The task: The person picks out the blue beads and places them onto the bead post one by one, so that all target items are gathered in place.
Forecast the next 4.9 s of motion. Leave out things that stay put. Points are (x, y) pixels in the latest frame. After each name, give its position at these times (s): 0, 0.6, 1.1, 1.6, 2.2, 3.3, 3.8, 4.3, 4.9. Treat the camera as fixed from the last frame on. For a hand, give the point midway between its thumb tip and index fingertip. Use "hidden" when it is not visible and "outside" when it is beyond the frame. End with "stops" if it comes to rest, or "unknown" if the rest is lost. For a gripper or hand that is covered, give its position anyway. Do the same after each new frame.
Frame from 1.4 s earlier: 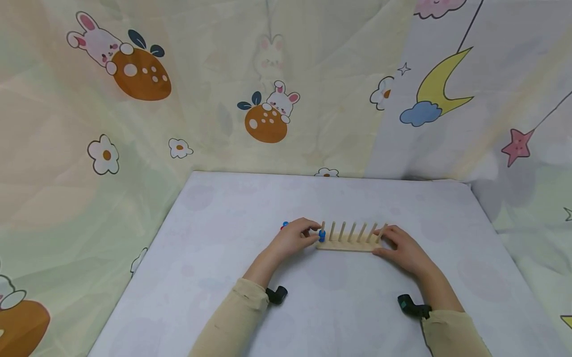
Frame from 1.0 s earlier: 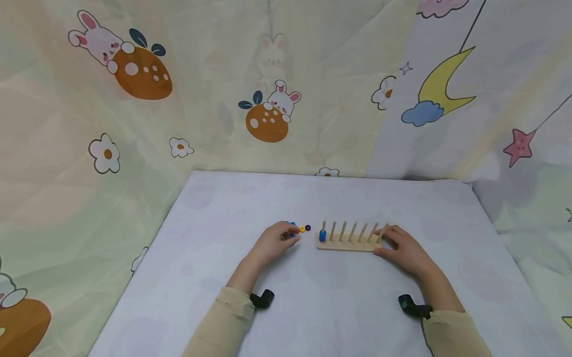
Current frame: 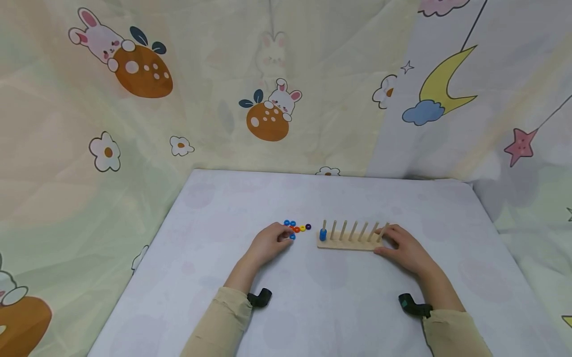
blue bead: (292, 236) (292, 235) (300, 224) (310, 218) (324, 218) (324, 226) stops
left hand: (295, 238) (297, 237) (304, 227) (313, 221) (328, 222) (329, 230) (328, 233) (320, 226) (290, 218)

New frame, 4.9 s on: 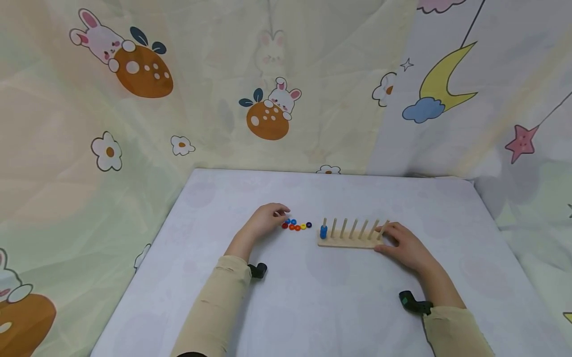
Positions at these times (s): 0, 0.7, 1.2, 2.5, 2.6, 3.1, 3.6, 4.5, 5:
blue bead: (288, 221) (288, 221) (288, 221) (307, 207) (312, 208) (325, 216) (326, 218) (324, 223) (323, 225)
left hand: (290, 216) (289, 220) (290, 221) (310, 210) (315, 210) (328, 219) (329, 220) (328, 226) (327, 227)

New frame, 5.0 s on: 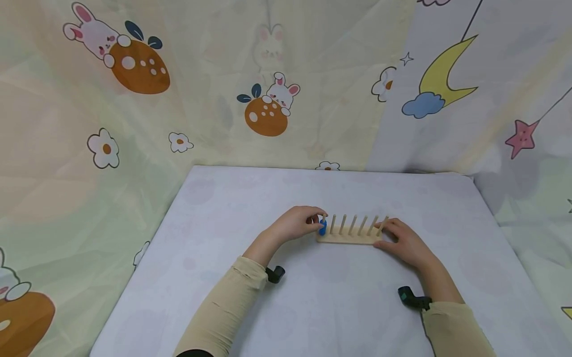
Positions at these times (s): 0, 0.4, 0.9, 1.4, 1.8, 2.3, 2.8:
blue bead: (293, 218) (293, 218) (293, 218) (293, 217) (293, 216) (292, 214) (303, 205)
left hand: (326, 224) (309, 217) (291, 216) (294, 218) (294, 218) (294, 217) (305, 208)

